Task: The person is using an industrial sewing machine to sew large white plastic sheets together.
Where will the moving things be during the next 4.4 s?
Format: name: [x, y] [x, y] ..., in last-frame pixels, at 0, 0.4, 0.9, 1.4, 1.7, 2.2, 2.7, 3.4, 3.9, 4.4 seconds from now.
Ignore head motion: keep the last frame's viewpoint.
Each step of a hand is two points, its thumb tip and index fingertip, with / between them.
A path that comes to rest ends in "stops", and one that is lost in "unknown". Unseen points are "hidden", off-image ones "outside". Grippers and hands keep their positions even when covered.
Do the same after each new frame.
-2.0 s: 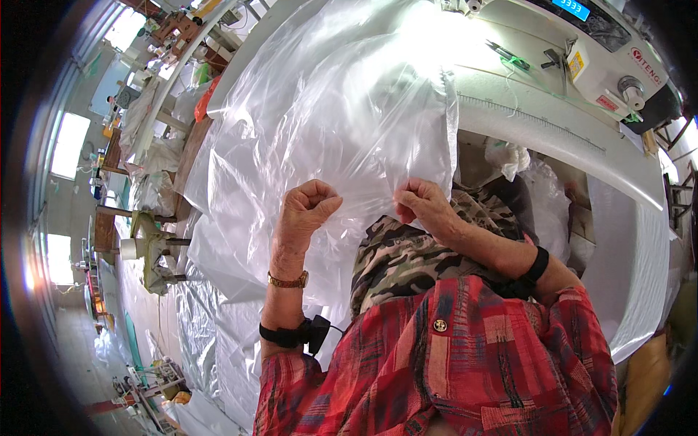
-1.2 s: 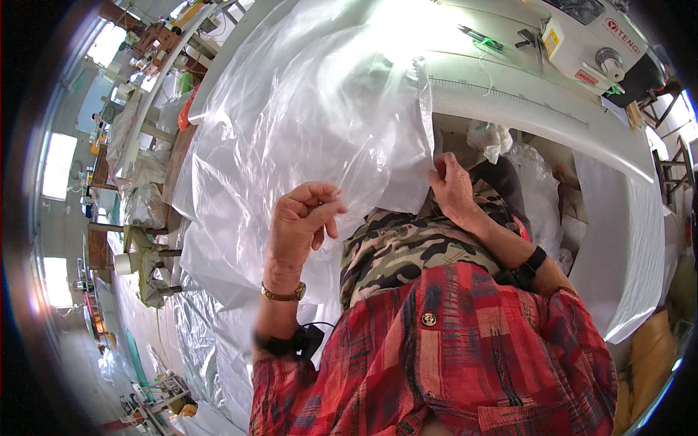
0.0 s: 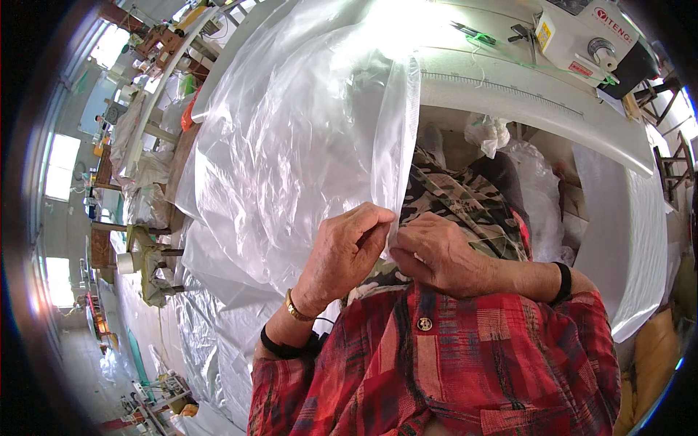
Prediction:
large translucent plastic bag: [305, 142] [304, 131] [308, 98] [319, 103] [330, 99] [329, 76] [339, 72] [332, 93] [320, 75] [299, 96]
left hand: [384, 227]/[389, 219] [386, 225]/[381, 229] [349, 220]/[353, 187] [369, 233]/[372, 199] [377, 224]/[395, 205] [378, 154]/[394, 139] [393, 74]/[401, 70] [368, 207]/[365, 203] [232, 151]/[222, 145] [354, 258]/[355, 254]
right hand: [397, 260]/[400, 249] [387, 268]/[391, 256] [332, 185]/[321, 175] [414, 88]/[419, 88] [409, 56]/[421, 50] [404, 56]/[417, 54] [413, 52]/[415, 51] [416, 98]/[429, 74] [438, 92]/[426, 107] [401, 109]/[394, 127]

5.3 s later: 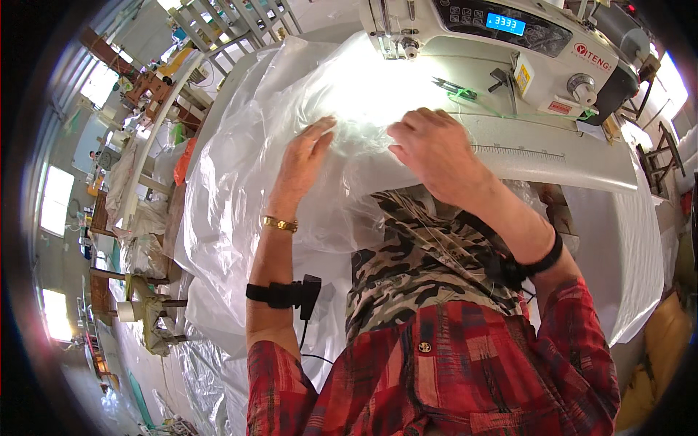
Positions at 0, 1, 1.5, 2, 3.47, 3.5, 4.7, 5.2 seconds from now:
large translucent plastic bag: [300, 169] [314, 149] [325, 156] [330, 156] [334, 144] [334, 144] [321, 147] [322, 144]
left hand: [329, 133]/[330, 121] [367, 98]/[361, 103] [360, 89]/[353, 98] [359, 88]/[353, 96] [374, 89]/[367, 90] [374, 88]/[367, 91] [399, 122]/[400, 115] [403, 119]/[401, 114]
right hand: [401, 148]/[405, 140] [386, 90]/[389, 92] [400, 112]/[405, 124] [424, 163]/[422, 167] [396, 104]/[398, 107] [395, 104]/[398, 106] [427, 166]/[429, 142] [432, 212]/[426, 176]

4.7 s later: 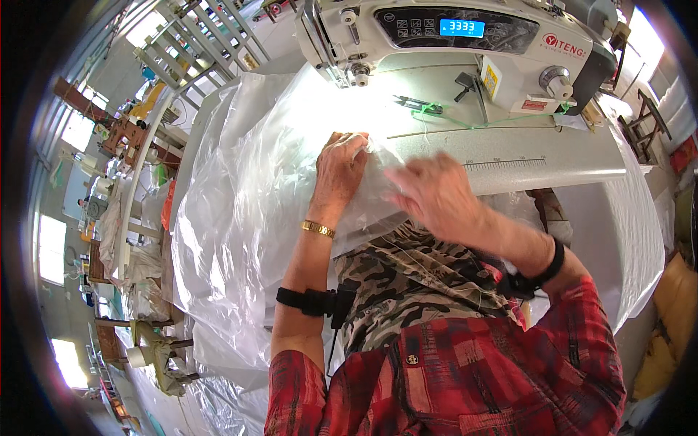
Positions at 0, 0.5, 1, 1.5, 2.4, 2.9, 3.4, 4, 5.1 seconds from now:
large translucent plastic bag: [289, 191] [288, 190] [286, 189] [286, 192] [286, 189] [286, 173] [287, 174] [284, 206] [286, 190]
left hand: [364, 151]/[364, 144] [368, 147]/[365, 142] [368, 149]/[362, 144] [372, 147]/[366, 145] [377, 157]/[375, 148] [378, 162]/[375, 150] [386, 173]/[384, 163] [390, 195]/[394, 183] [372, 211]/[384, 201]
right hand: [397, 197]/[396, 172] [411, 240]/[398, 206] [392, 228]/[391, 229] [368, 238]/[364, 252] [407, 173]/[413, 163] [403, 178]/[407, 166] [406, 193]/[405, 175] [413, 204]/[410, 193] [374, 161]/[370, 139]

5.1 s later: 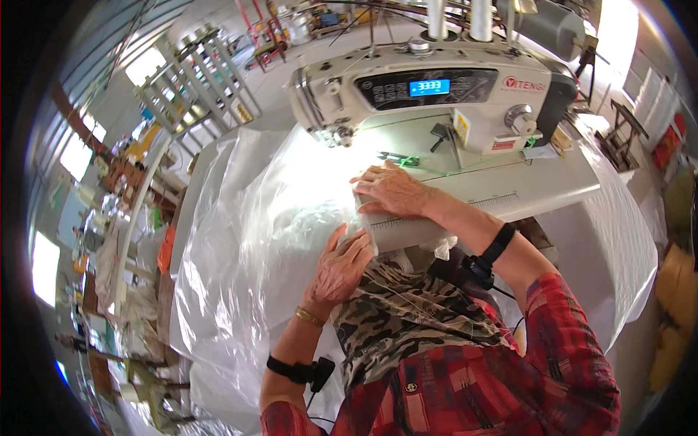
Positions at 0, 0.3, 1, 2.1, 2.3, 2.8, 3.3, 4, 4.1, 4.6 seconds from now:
large translucent plastic bag: [284, 240] [273, 235] [268, 223] [247, 218] [237, 228] [240, 228] [238, 230] [237, 233] [239, 233] [245, 240]
green-handled thread snips: [399, 159] [399, 159] [399, 159] [398, 163] [373, 178] [341, 169] [344, 175] [372, 174] [390, 167] [400, 166]
left hand: [362, 257]/[371, 247] [351, 251]/[358, 240] [343, 205]/[345, 199] [306, 181]/[305, 173] [292, 185]/[292, 181] [290, 194]/[290, 190] [294, 201]/[290, 200] [293, 200]/[290, 203] [293, 198]/[289, 201] [291, 193]/[289, 195]
right hand: [361, 212]/[357, 192] [347, 217]/[344, 195] [357, 197]/[351, 188] [395, 172]/[398, 168] [375, 185]/[383, 181] [353, 176]/[356, 175] [358, 180]/[358, 182] [379, 180]/[378, 181] [381, 167]/[384, 162] [414, 294]/[416, 299]

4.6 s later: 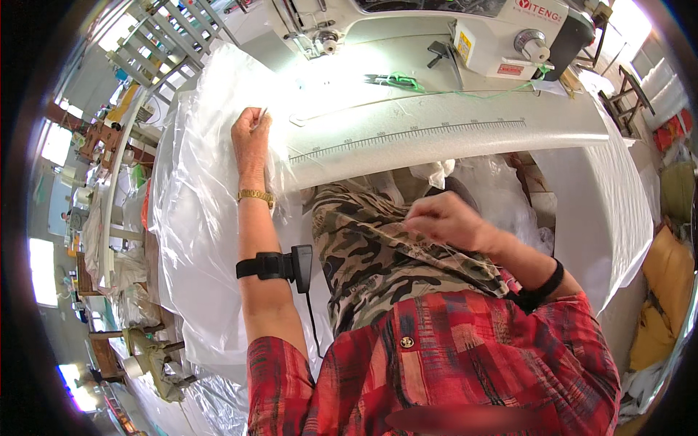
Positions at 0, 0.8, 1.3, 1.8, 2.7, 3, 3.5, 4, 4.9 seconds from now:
large translucent plastic bag: [218, 174] [213, 127] [219, 161] [291, 196] [335, 214] [293, 191] [256, 229] [251, 249] [249, 241]
left hand: [268, 116]/[266, 119] [253, 111]/[253, 120] [266, 115]/[263, 117] [434, 213]/[440, 194] [227, 256]/[230, 247] [173, 273]/[175, 277] [201, 270]/[205, 264] [251, 354]/[253, 355] [273, 354]/[275, 358]

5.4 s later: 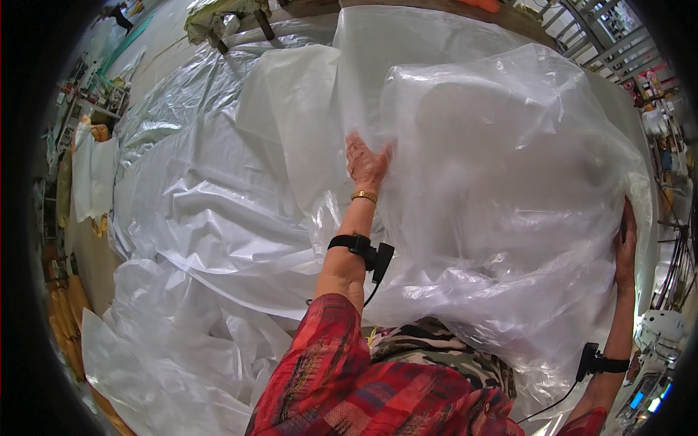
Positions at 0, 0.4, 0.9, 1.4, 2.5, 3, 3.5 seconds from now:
large translucent plastic bag: [507, 202] [502, 200] [501, 207] [499, 190] [479, 198] [488, 193] [499, 186]
white plastic sheet piece: [297, 125] [297, 125] [297, 125] [297, 125] [297, 125] [312, 95] [289, 115]
left hand: [390, 145]/[352, 131] [393, 146]/[357, 130] [387, 144]/[357, 127] [373, 145]/[358, 129] [292, 175]/[290, 170] [294, 177]/[291, 170] [217, 123]/[217, 119]
right hand: [616, 229]/[626, 198] [608, 228]/[625, 192] [597, 215]/[622, 181] [595, 217]/[621, 181] [605, 231]/[632, 191] unknown

